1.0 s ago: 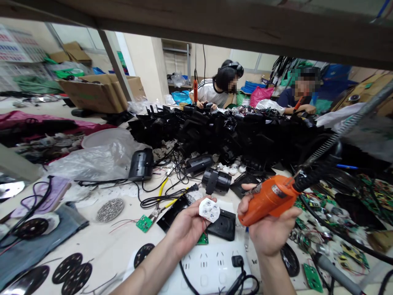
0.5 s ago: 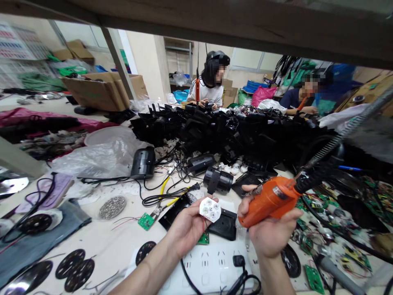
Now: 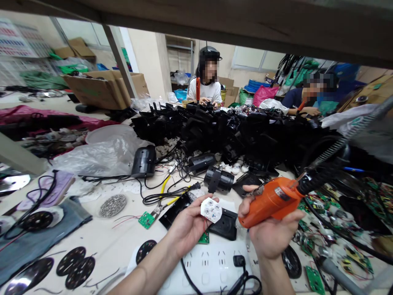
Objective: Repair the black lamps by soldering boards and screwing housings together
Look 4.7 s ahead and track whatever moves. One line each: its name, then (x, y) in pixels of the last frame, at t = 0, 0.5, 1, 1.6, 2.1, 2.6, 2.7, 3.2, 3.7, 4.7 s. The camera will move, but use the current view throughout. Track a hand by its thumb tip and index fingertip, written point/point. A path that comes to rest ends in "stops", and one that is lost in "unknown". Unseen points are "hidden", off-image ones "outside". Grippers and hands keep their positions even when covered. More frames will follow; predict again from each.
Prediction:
orange electric screwdriver: (271, 201) (272, 201) (274, 202) (283, 204) (283, 205) (281, 205) (281, 205) (269, 201) (275, 203) (292, 207)
white LED module with wired green board: (211, 210) (211, 210) (212, 211) (219, 212) (215, 211) (215, 212) (215, 212) (220, 211) (229, 222) (228, 219)
left hand: (208, 209)/(211, 195) (209, 209)/(212, 195) (210, 209)/(213, 196) (219, 207)/(221, 195) (214, 210)/(218, 196) (213, 211)/(218, 197) (213, 212)/(218, 197) (219, 206)/(222, 199) (230, 220)/(230, 223) (227, 223)/(234, 215)
right hand: (305, 209)/(250, 190) (299, 206)/(249, 191) (304, 209)/(251, 192) (319, 212)/(259, 193) (311, 213)/(259, 194) (309, 214)/(256, 194) (311, 214)/(256, 193) (297, 207)/(247, 190) (306, 210)/(252, 193) (332, 217)/(258, 195)

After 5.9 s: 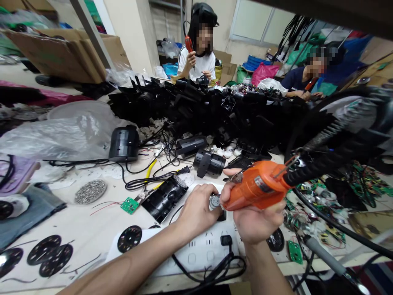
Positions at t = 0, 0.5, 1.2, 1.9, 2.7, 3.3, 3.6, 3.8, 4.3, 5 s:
orange electric screwdriver: (255, 186) (249, 185) (233, 180) (239, 175) (282, 185) (287, 183) (259, 178) (250, 177) (242, 177) (238, 177)
white LED module with wired green board: (214, 202) (209, 203) (207, 204) (209, 203) (215, 205) (213, 205) (210, 204) (208, 203) (207, 205) (210, 209)
left hand: (218, 207)/(218, 203) (214, 210)/(213, 203) (213, 211)/(213, 204) (218, 212)/(217, 198) (208, 210)/(209, 214) (214, 212)/(213, 205) (218, 208)/(219, 205) (218, 209)/(218, 205) (214, 210)/(215, 205) (211, 221)/(214, 209)
right hand: (285, 192)/(236, 172) (273, 192)/(221, 173) (257, 188)/(205, 174) (268, 180)/(215, 167) (324, 205)/(237, 173) (337, 198)/(245, 168) unknown

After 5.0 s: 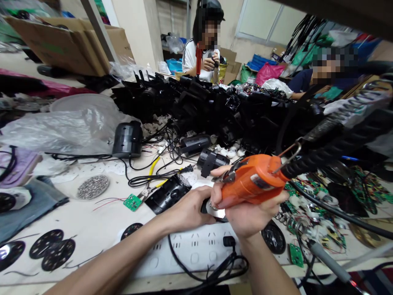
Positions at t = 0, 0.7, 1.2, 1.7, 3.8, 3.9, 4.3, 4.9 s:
orange electric screwdriver: (252, 181) (254, 183) (249, 185) (241, 186) (293, 214) (291, 215) (283, 207) (309, 213)
white LED module with wired green board: (213, 209) (215, 210) (214, 212) (214, 213) (220, 209) stops
left hand: (214, 221)/(218, 209) (215, 221)/(219, 208) (216, 224)/(220, 209) (215, 224)/(221, 208) (222, 213)/(227, 208) (221, 210)/(227, 212) (223, 210)/(225, 212) (221, 211)/(222, 209)
right hand: (288, 195)/(215, 174) (294, 197)/(217, 174) (291, 200)/(213, 177) (275, 198)/(211, 182) (353, 230)/(257, 197) (339, 230)/(254, 199) (310, 215)/(254, 208) (375, 233)/(267, 192)

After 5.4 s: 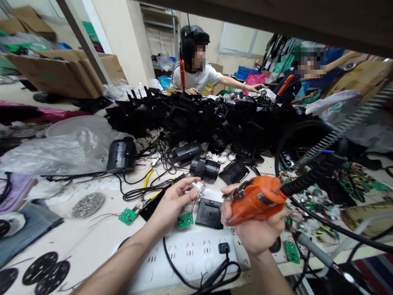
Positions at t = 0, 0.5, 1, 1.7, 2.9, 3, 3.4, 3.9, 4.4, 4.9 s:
orange electric screwdriver: (257, 200) (252, 201) (247, 200) (248, 203) (247, 203) (248, 203) (249, 201) (250, 198) (258, 198) (268, 203)
white LED module with wired green board: (198, 189) (191, 191) (190, 191) (180, 173) (183, 182) (184, 183) (192, 189) (194, 191) (195, 190) (199, 196)
left hand: (202, 192)/(202, 181) (188, 195)/(191, 176) (187, 196)/(189, 175) (177, 178)/(176, 159) (180, 186)/(182, 165) (181, 188)/(184, 167) (191, 193)/(193, 176) (193, 192)/(196, 178) (193, 191)/(196, 177) (200, 194)/(202, 185)
right hand: (287, 206)/(230, 191) (283, 209)/(227, 191) (276, 207)/(224, 192) (275, 206)/(229, 191) (269, 212)/(227, 191) (272, 210)/(226, 193) (279, 209)/(226, 191) (284, 202)/(226, 189) (293, 201)/(232, 188) (312, 206)/(241, 191)

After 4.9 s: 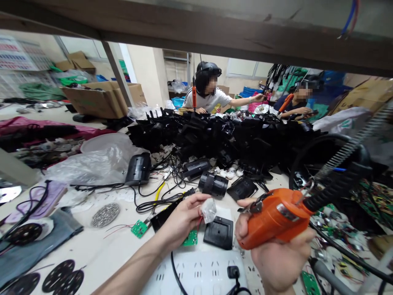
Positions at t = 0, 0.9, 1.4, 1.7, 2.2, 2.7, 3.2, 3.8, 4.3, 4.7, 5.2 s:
orange electric screwdriver: (274, 218) (279, 216) (266, 209) (260, 206) (250, 203) (252, 203) (252, 201) (241, 198) (228, 199) (227, 196) (222, 193)
white LED module with wired green board: (208, 211) (217, 221) (221, 226) (222, 226) (221, 225) (221, 225) (221, 226) hidden hidden hidden hidden
left hand: (209, 208)/(211, 200) (225, 228)/(229, 241) (224, 232)/(225, 225) (223, 233)/(225, 227) (226, 231)/(223, 227) (224, 230)/(221, 229) (225, 229)/(221, 229) (220, 231)/(221, 223) (220, 230)/(222, 221) (222, 230)/(221, 219) (224, 232)/(221, 219)
right hand: (314, 222)/(248, 206) (315, 224)/(249, 206) (299, 219)/(238, 197) (287, 219)/(234, 197) (270, 211)/(228, 200) (275, 211)/(228, 194) (268, 204)/(231, 198) (259, 199)/(220, 196) (243, 200)/(205, 209) (245, 197)/(204, 203) (240, 191)/(199, 198)

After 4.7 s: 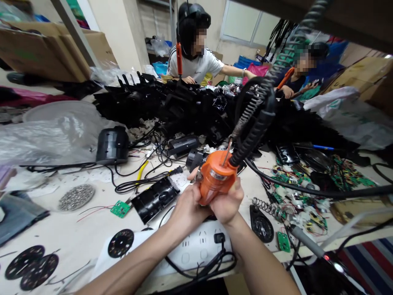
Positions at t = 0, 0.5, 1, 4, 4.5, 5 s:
orange electric screwdriver: (217, 176) (211, 173) (210, 169) (260, 196) (254, 191) (247, 194)
white LED module with wired green board: hidden hidden hidden (211, 204) (174, 180) (161, 193)
left hand: (209, 206)/(209, 196) (212, 208)/(209, 196) (210, 209)/(207, 205) (206, 206)/(212, 209) (173, 183)/(173, 166) (157, 196)/(158, 181)
right hand: (239, 178)/(189, 185) (233, 171)/(183, 179) (239, 159)/(178, 182) (294, 205)/(228, 197) (291, 199)/(222, 188) (280, 197)/(223, 188)

